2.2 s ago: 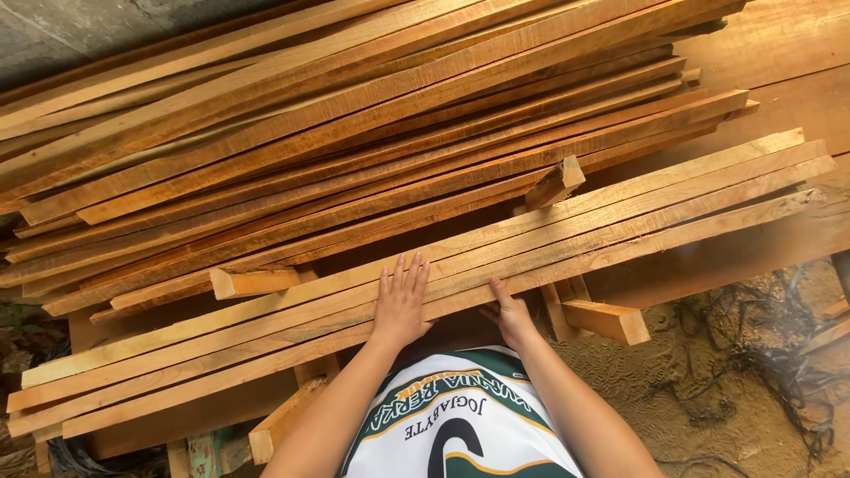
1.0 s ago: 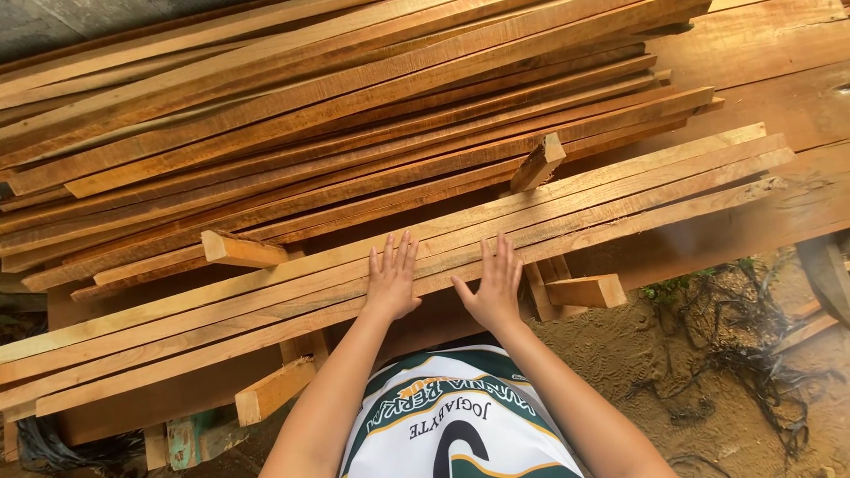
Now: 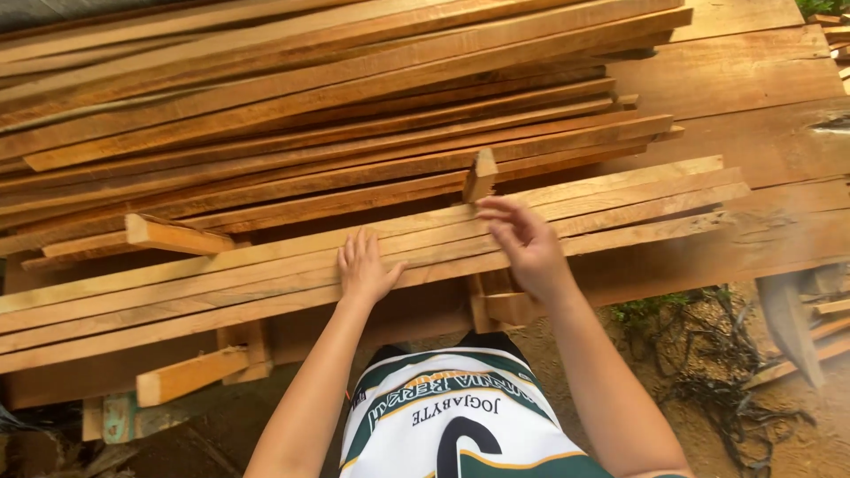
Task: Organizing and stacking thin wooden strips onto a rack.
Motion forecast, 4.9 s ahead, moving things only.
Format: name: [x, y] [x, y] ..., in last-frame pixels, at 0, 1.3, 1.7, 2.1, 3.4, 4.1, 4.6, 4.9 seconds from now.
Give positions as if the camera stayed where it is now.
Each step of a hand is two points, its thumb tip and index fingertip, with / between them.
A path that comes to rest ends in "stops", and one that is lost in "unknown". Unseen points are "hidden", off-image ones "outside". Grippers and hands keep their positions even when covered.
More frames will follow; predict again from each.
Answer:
pale yellow wooden strip: [361, 235] [361, 235] [361, 235] [361, 235] [361, 235] [481, 209] stops
tan wooden strip: [369, 251] [369, 251] [369, 251] [369, 251] [369, 251] [369, 251] [486, 226] [467, 230]
tan wooden strip with dark grain: [375, 267] [375, 267] [375, 267] [375, 267] [375, 267] [375, 267] [491, 245] [472, 248]
left hand: [405, 265]/[375, 234] [466, 264]/[424, 229] [469, 258]/[426, 229] [630, 207]/[595, 175] [601, 225]/[561, 197] [561, 209]/[528, 197] [564, 206]/[533, 194] [571, 207]/[537, 197]
right hand: [487, 226]/[482, 197] [540, 273]/[566, 223] [549, 276]/[566, 224] [665, 209]/[678, 181] [701, 150]/[712, 162] [673, 169]/[683, 183] [718, 167]/[730, 165] [687, 172]/[693, 170]

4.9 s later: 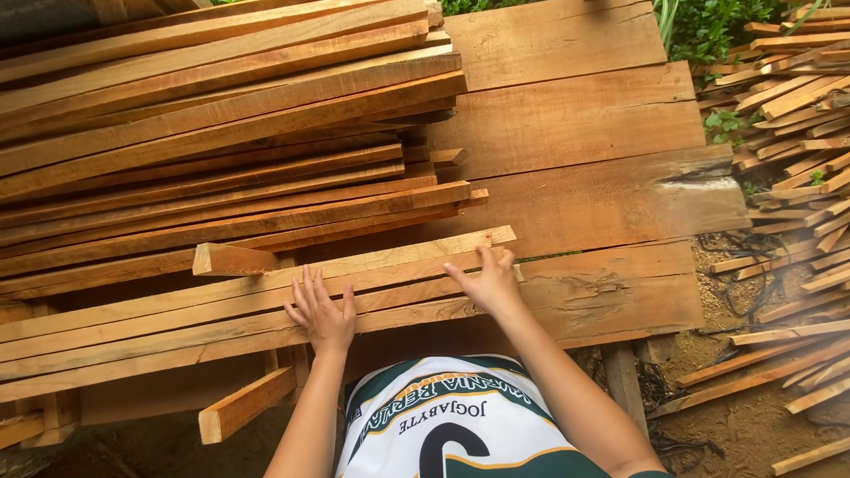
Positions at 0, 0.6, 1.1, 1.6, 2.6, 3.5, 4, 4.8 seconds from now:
pale yellow wooden strip: [259, 283] [259, 283] [259, 283] [259, 283] [241, 287] [262, 282] stops
wooden strip with rough knotted end: [255, 343] [253, 340] [233, 344] [249, 347] [251, 357] stops
left hand: [349, 283]/[320, 269] [343, 286]/[316, 273] [338, 289]/[317, 275] [343, 286]/[317, 274] [339, 264]/[316, 251] [399, 242]/[388, 259] [412, 247]/[402, 263] [432, 237]/[420, 253]
right hand: [442, 262]/[475, 249] [502, 299]/[516, 293] [423, 320]/[430, 305] [493, 290]/[495, 290] [447, 239]/[476, 240] [462, 220]/[458, 237] [457, 224]/[446, 239] [461, 228]/[458, 239]

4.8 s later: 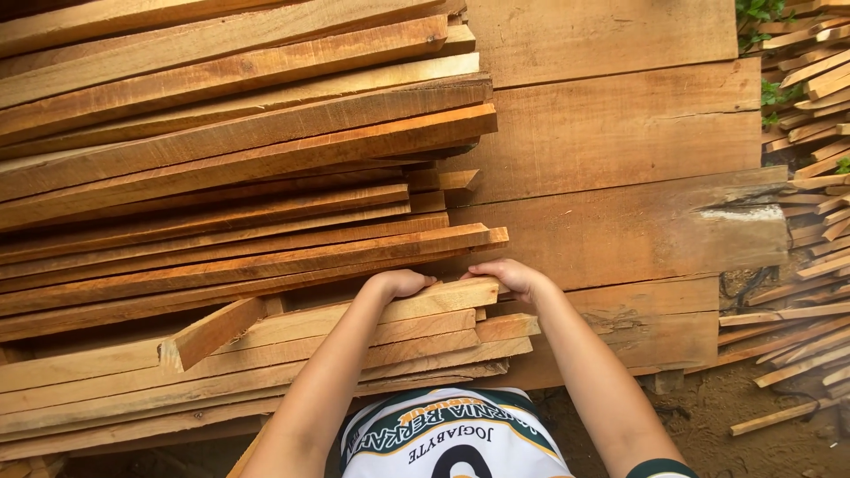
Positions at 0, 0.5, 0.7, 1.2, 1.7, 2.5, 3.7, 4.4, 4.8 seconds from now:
pale yellow wooden strip: [250, 335] [250, 335] [250, 335] [217, 347] [213, 359] [203, 355] stops
tan wooden strip: [239, 358] [239, 358] [239, 358] [239, 358] [239, 358] [175, 384] [168, 394] stops
left hand: [438, 280]/[423, 287] [482, 270]/[469, 273] [448, 288]/[438, 267] [385, 326]/[366, 302] [366, 327]/[346, 306] [344, 330]/[326, 313] [342, 334]/[326, 315] [340, 331]/[327, 314] [338, 327]/[329, 313]
right hand: [472, 269]/[468, 276] [511, 255]/[513, 263] [495, 248]/[501, 259] [474, 296]/[477, 295] [464, 319]/[480, 313] [401, 357]/[428, 335] [405, 344]/[433, 329] [431, 322]/[443, 323] [431, 324]/[438, 319]

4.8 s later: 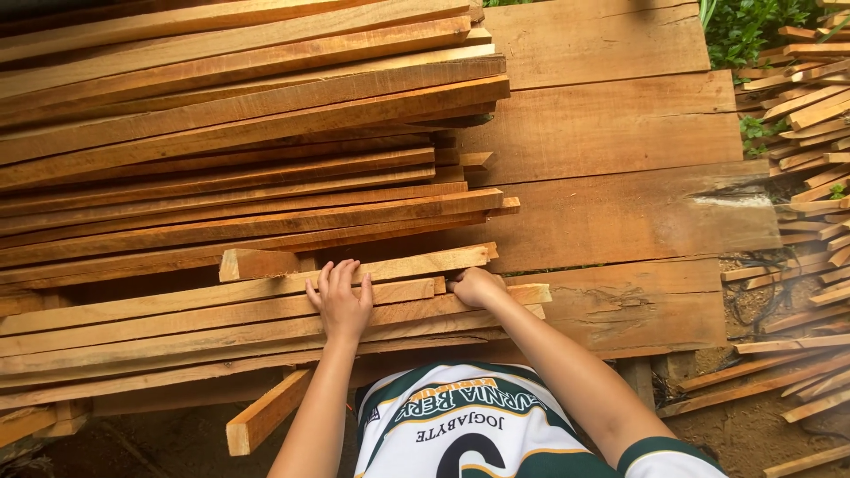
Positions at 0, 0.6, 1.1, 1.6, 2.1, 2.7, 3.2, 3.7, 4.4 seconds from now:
tan wooden strip with dark grain: [242, 333] [242, 333] [242, 333] [242, 333] [260, 333] [252, 339] stops
wooden strip with rough knotted end: [255, 361] [255, 361] [255, 361] [255, 361] [255, 361] [255, 361] [255, 361] [255, 361] [240, 372]
left hand: [366, 274]/[359, 265] [403, 289]/[378, 262] [417, 296]/[388, 262] [427, 301]/[408, 266] [423, 303]/[400, 262] [413, 304]/[394, 262] [409, 302]/[395, 262] stops
right hand: [449, 284]/[455, 286] [472, 281]/[472, 282] [498, 273]/[495, 273] [511, 268]/[513, 267] [517, 290]/[532, 285] [499, 281]/[501, 288] [475, 296]/[488, 296] [489, 278]/[503, 279] [556, 323]/[530, 315]

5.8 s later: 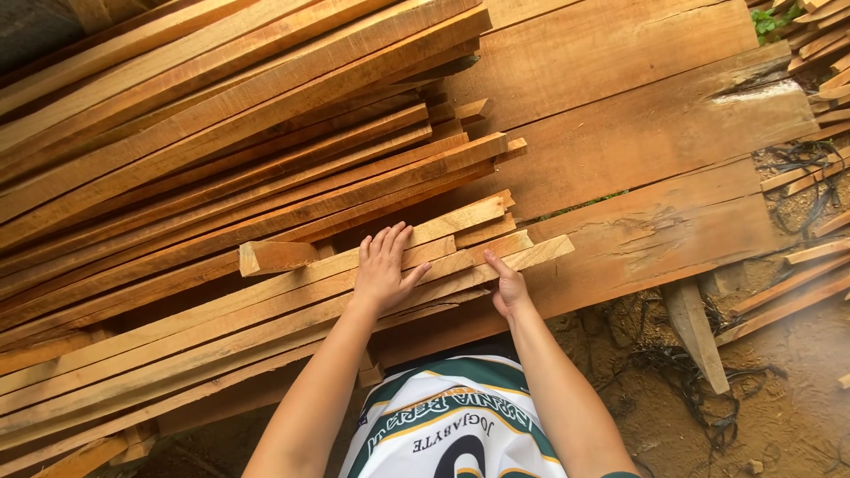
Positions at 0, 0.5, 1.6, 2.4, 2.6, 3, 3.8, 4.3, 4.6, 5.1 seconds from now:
light wooden strip with pale tip: [290, 340] [326, 329] [326, 329] [288, 344] [286, 340] [283, 338] [291, 337] [292, 340] [299, 337] [292, 341]
right hand: [493, 257]/[494, 250] [567, 235]/[569, 242] [520, 243]/[566, 199] [518, 228]/[510, 227] [517, 234]/[505, 234] [521, 235]/[510, 235] [523, 220]/[506, 236] [533, 243]/[524, 241] [543, 253]/[551, 248] [536, 252]/[535, 244]

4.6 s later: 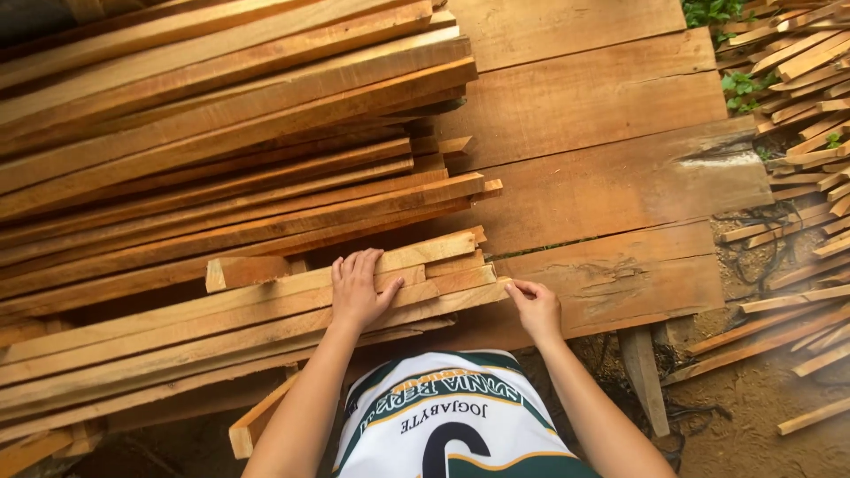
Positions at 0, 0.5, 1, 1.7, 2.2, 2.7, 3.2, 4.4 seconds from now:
left hand: [400, 281]/[382, 253] [399, 280]/[381, 251] [399, 279]/[381, 251] [398, 280]/[380, 251] [403, 265]/[387, 248] [421, 273]/[403, 247] [420, 269]/[405, 246] [435, 261]/[426, 244]
right hand: [507, 288]/[516, 283] [501, 286]/[502, 278] [501, 260]/[499, 256] [488, 234]/[481, 228] [481, 241]/[477, 233] [465, 258]/[465, 229] [462, 255]/[461, 233] [482, 245]/[477, 234]

